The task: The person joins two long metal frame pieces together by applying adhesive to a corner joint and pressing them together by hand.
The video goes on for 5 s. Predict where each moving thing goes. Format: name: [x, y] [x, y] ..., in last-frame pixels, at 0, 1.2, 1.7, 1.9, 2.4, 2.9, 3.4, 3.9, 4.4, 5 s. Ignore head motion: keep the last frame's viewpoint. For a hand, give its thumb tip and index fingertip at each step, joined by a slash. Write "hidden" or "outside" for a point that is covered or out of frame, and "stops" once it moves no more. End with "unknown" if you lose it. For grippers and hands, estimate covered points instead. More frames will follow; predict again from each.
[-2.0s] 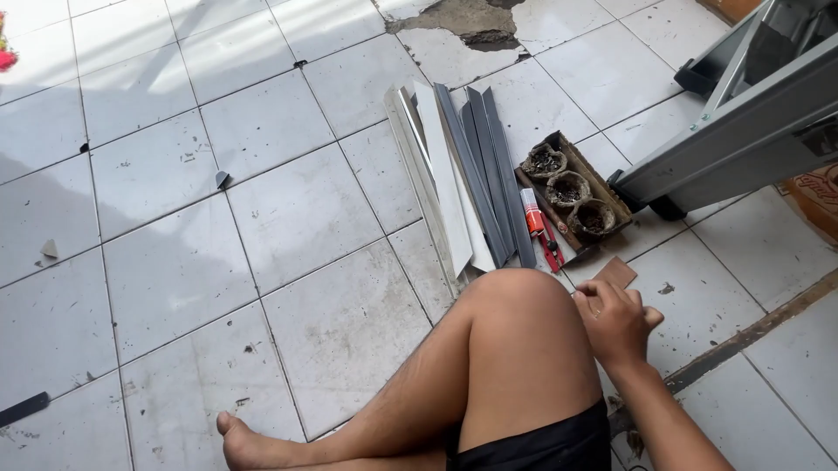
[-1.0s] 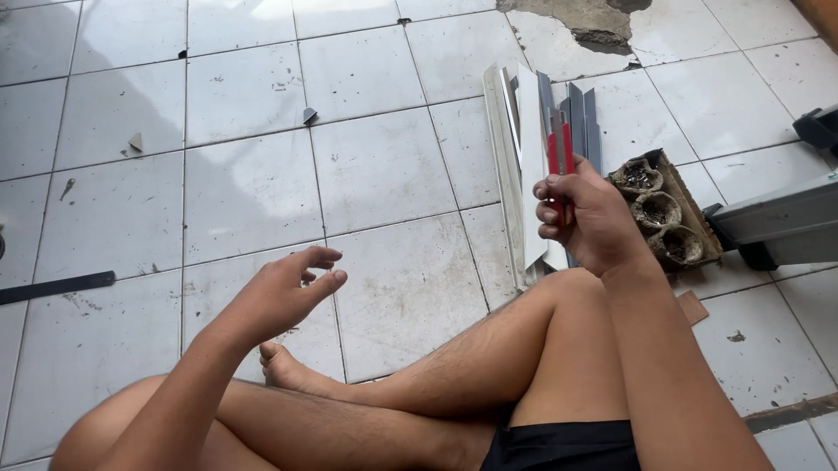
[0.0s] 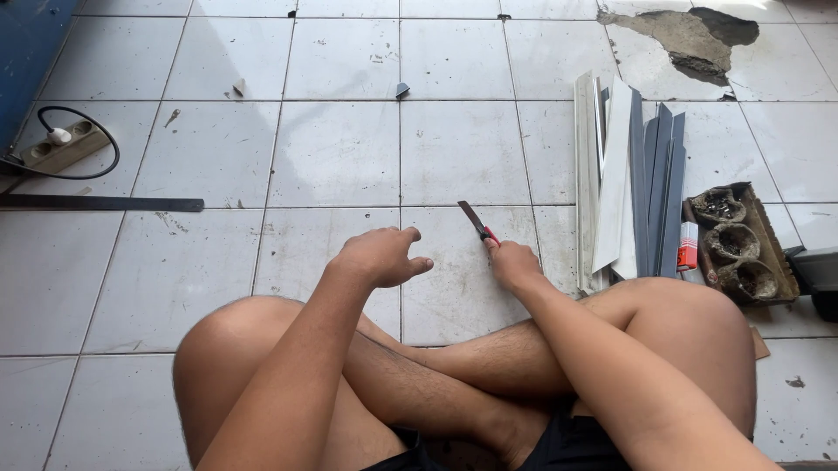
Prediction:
red utility knife: [487, 235] [529, 255] [533, 244] [509, 267] [518, 245] [434, 258] [508, 235] [489, 277] [423, 283] [514, 277]
left hand: [426, 260]/[414, 238] [434, 253]/[422, 256] [450, 276]/[433, 272] [447, 278]/[429, 273] [442, 278]/[425, 274] [409, 253]/[402, 257] [426, 256]/[414, 254] [429, 264]/[413, 263] [429, 254]/[414, 255] [439, 276]/[419, 271]
right hand: [489, 238]/[501, 259] [521, 261]/[530, 281] [527, 255]/[533, 278] [501, 282]/[514, 301] [510, 253]/[512, 278] [437, 267]/[451, 272] [507, 251]/[525, 261] [493, 286]/[507, 296] [427, 287]/[439, 290] [524, 285]/[508, 281]

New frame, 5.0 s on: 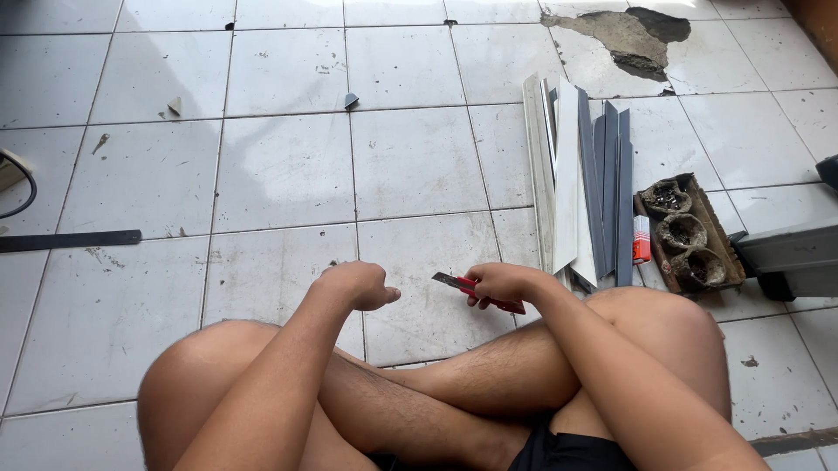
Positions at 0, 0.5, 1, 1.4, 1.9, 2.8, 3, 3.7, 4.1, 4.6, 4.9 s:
red utility knife: [471, 288] [519, 292] stops
grey and beige mitred frame piece: hidden hidden hidden hidden hidden [588, 164] [586, 174] [582, 176] [610, 167] [321, 195] [292, 197]
dark grey mitred frame piece: hidden hidden hidden hidden hidden hidden hidden hidden hidden [315, 188] [281, 190]
beige mitred frame piece: hidden hidden hidden hidden hidden hidden hidden hidden hidden [314, 172] [285, 182]
left hand: [393, 295]/[374, 290] [396, 302]/[382, 298] [415, 256]/[416, 225] [430, 265]/[431, 228] [421, 273]/[414, 256] [412, 292]/[406, 279] [413, 293]/[406, 279] [413, 291]/[406, 277] [424, 277]/[417, 265] [354, 171]/[347, 212] [334, 201]/[322, 208]
right hand: [482, 295]/[468, 292] [517, 265]/[516, 255] [613, 193]/[617, 188] [627, 246]/[624, 247] [591, 249]/[604, 246] [577, 231]/[596, 205] [562, 239]/[590, 213] [567, 229]/[595, 196] [622, 173]/[622, 193] [340, 261]/[355, 240] [356, 251]/[362, 248]

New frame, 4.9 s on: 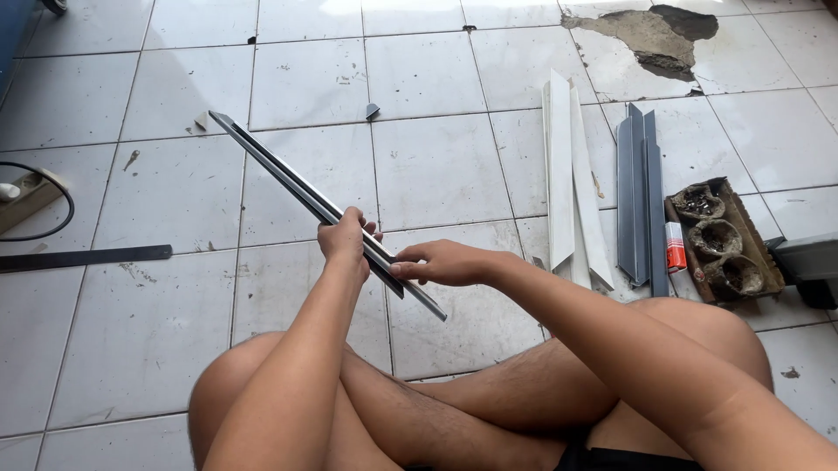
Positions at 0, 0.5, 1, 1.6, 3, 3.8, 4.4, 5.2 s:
grey and beige mitred frame piece: [321, 212] [341, 224] [338, 224] [348, 215] [320, 236] [299, 254] [293, 237] [288, 236]
grey and beige mitred frame piece: [626, 196] [626, 196] [629, 182] [633, 165] [303, 231] stops
dark grey mitred frame piece: [310, 205] [343, 208] [344, 206] [354, 198] [310, 232] [246, 289] stops
beige mitred frame piece: [314, 198] [348, 196] [353, 201] [364, 192] [322, 221] [256, 312] stops
bunch of white frame strips: [570, 183] [570, 183] [570, 183] [570, 183] [608, 188] stops
left hand: [362, 215]/[350, 222] [383, 225]/[367, 232] [379, 227]/[361, 230] [395, 215]/[376, 219] [360, 257]/[334, 255] [282, 282]/[276, 292] [259, 189]/[251, 188] [326, 184]/[318, 182]
right hand: [390, 269]/[392, 264] [632, 225]/[615, 226] [593, 222]/[589, 220] [636, 196]/[640, 208] [587, 238]/[580, 212] [429, 287]/[425, 266] [405, 246]/[408, 253] [391, 241]/[393, 268]

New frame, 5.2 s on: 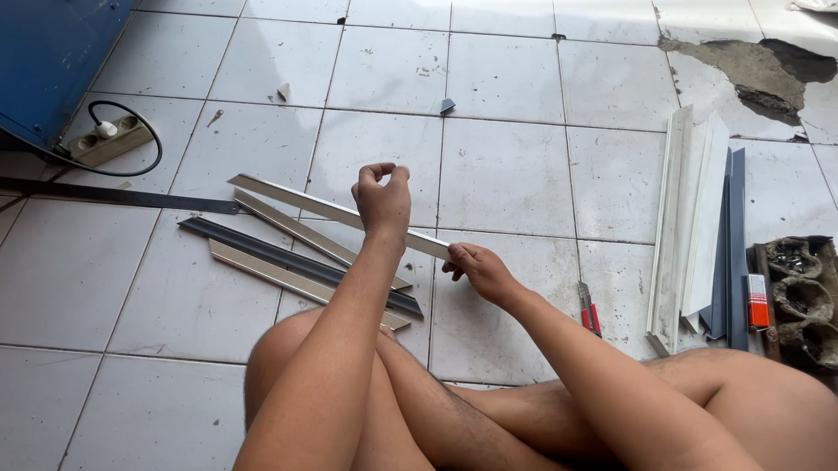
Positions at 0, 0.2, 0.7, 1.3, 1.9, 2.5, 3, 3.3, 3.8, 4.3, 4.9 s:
small red and white glue box: [757, 301] [757, 301] [757, 301] [757, 301] [757, 301] [757, 301] [757, 301] [757, 301] [757, 301] [760, 304] [773, 253]
grey and beige mitred frame piece: [347, 216] [417, 191] [421, 191] [421, 191] [421, 191] [420, 191] [401, 219] [398, 224] stops
grey and beige mitred frame piece: [321, 241] [321, 241] [313, 243] [337, 230] [619, 195] [546, 173] [535, 177] [535, 180] [531, 187] stops
left hand: [401, 172]/[391, 168] [408, 182]/[398, 176] [402, 178]/[391, 171] [413, 182]/[404, 171] [509, 231]/[509, 226] [496, 258]/[501, 235] [494, 261]/[491, 247] [496, 262]/[493, 246] [527, 243]/[506, 255] [542, 254]/[517, 261] [581, 245]/[569, 233]
right hand: [449, 239]/[444, 266] [498, 236]/[506, 262] [404, 264]/[409, 241] [416, 266]/[420, 261] [588, 244]/[581, 249] [538, 241]/[547, 234] [526, 245]/[527, 259] [524, 251]/[522, 269] [632, 214]/[626, 239] [745, 324]/[768, 328] [784, 250]/[804, 254]

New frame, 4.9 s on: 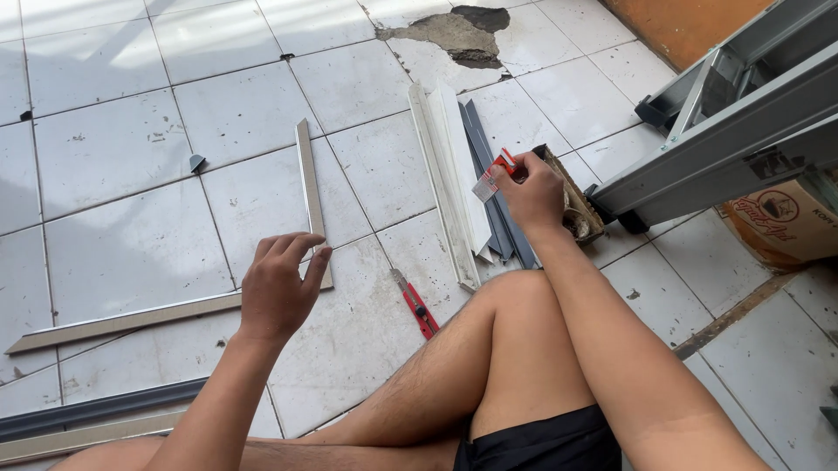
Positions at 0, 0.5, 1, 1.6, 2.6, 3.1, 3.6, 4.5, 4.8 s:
small red and white glue box: [495, 175] [284, 295] [306, 278] [295, 279] [314, 291] [316, 292] [311, 296] [290, 272] [292, 268]
small white glue bottle: hidden hidden hidden hidden hidden hidden hidden [311, 271] [333, 253]
bunch of white frame strips: [449, 181] [449, 181] [453, 171] [460, 154] [465, 161] stops
bunch of long grey frame strips: [495, 209] [495, 209] [496, 170] [508, 177] [498, 175] stops
left hand: [325, 248]/[319, 240] [294, 319]/[278, 292] [313, 299]/[301, 273] [307, 290]/[294, 273] [316, 316]/[310, 284] [299, 310]/[307, 278] [292, 306]/[300, 281] [279, 288]/[280, 262] [286, 288]/[282, 260]
right hand: [495, 171]/[511, 167] [321, 238]/[339, 253] [464, 246]/[450, 213] [471, 234]/[455, 198] [314, 289]/[327, 280] [332, 270]/[322, 281] [327, 290]/[319, 290] [321, 268]/[324, 271] [360, 235]/[352, 245]

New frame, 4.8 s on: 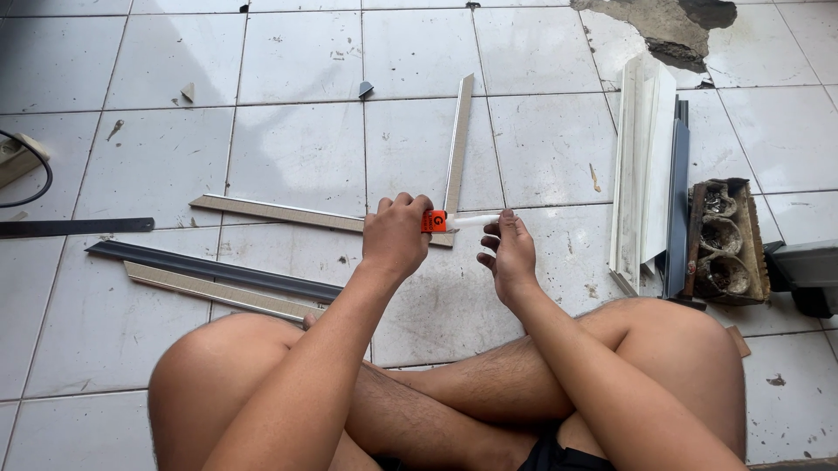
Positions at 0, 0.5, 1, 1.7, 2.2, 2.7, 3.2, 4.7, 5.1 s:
red utility knife: [529, 281] [529, 281] [529, 281] [529, 281] [529, 281] [529, 281] [524, 306] outside outside
small red and white glue box: [433, 221] [294, 47] [265, 0] [265, 0] [265, 0] [265, 0] [265, 0] hidden hidden
small white glue bottle: [474, 220] [468, 229] [445, 238] [456, 244] [454, 244] [445, 241] [439, 238] outside outside
small white glue cap: hidden hidden hidden hidden hidden [478, 232] [454, 314] stops
left hand: [423, 237]/[427, 210] [322, 161]/[290, 166] [449, 256]/[450, 241] [457, 246]/[456, 253] [460, 243]/[457, 258] [445, 250]/[452, 242] [444, 243]/[451, 229] outside outside
right hand: [508, 212]/[494, 218] [495, 214]/[484, 223] [456, 225]/[456, 235] [461, 237]/[456, 252] [459, 232]/[458, 255] [478, 231]/[473, 248] [508, 293]/[528, 283] outside outside

